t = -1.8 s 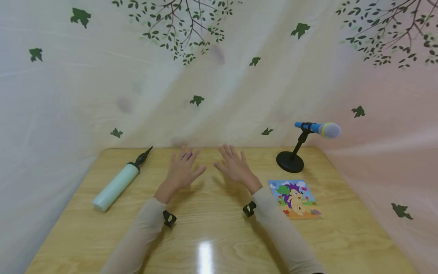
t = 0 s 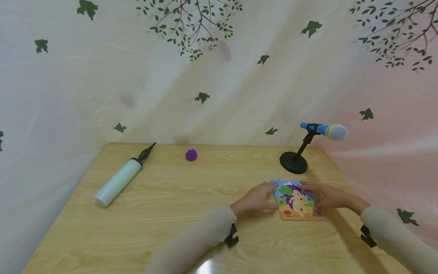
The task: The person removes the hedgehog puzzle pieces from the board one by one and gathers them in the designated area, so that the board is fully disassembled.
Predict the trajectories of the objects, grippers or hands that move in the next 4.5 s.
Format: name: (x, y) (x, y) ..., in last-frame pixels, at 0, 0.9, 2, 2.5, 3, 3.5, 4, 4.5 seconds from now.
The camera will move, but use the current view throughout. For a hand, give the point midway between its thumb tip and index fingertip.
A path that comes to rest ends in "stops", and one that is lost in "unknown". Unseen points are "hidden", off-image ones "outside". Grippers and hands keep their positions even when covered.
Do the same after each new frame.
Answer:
hedgehog puzzle board: (298, 200) (259, 190) (202, 184) stops
puzzle piece with pink butterfly: (303, 189) (269, 180) (212, 173) stops
purple and green puzzle piece: (293, 188) (257, 179) (202, 173) stops
blue and green puzzle piece: (283, 188) (247, 179) (191, 174) stops
left hand: (279, 196) (243, 190) (189, 183) stops
right hand: (304, 198) (269, 189) (213, 181) (212, 178) stops

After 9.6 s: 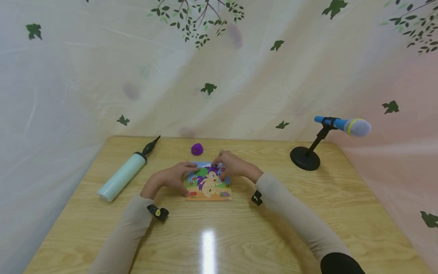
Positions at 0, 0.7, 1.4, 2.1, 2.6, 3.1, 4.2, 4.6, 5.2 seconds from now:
puzzle piece with pink butterfly: (220, 169) (220, 170) (220, 169) (222, 168) (245, 163) (275, 164) (278, 169) stops
right hand: (216, 173) (216, 174) (217, 174) (220, 172) (244, 165) (272, 165) (276, 170) (276, 171) (264, 169)

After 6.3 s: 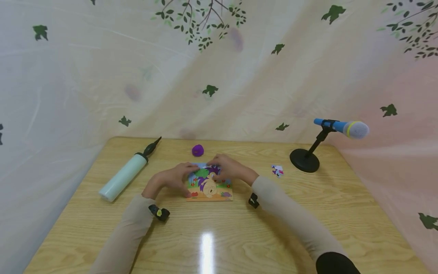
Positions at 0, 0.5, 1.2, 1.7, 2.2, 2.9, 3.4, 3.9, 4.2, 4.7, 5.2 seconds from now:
purple and green puzzle piece: (210, 170) (211, 170) (211, 169) (211, 168) (210, 169) (210, 168) (212, 167) (230, 167) (245, 167) (261, 169) (262, 169)
right hand: (210, 172) (210, 172) (210, 171) (209, 172) (209, 171) (209, 170) (212, 168) (230, 166) (245, 167) (262, 169) (262, 169)

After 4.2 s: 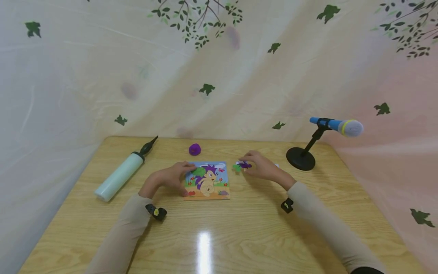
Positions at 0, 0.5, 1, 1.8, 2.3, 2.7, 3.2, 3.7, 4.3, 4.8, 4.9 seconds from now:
purple and green puzzle piece: (242, 166) (258, 168) stops
right hand: (242, 165) (258, 168) (258, 167) (259, 168) (258, 167) (255, 167) (231, 164) (202, 168) (197, 170) stops

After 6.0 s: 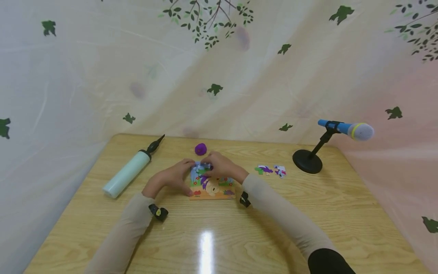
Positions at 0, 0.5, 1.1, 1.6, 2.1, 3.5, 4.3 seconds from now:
blue and green puzzle piece: (202, 167) (202, 168) (208, 167) (227, 164) (243, 167) (248, 169) (248, 168)
right hand: (203, 170) (203, 171) (210, 169) (229, 165) (244, 166) stops

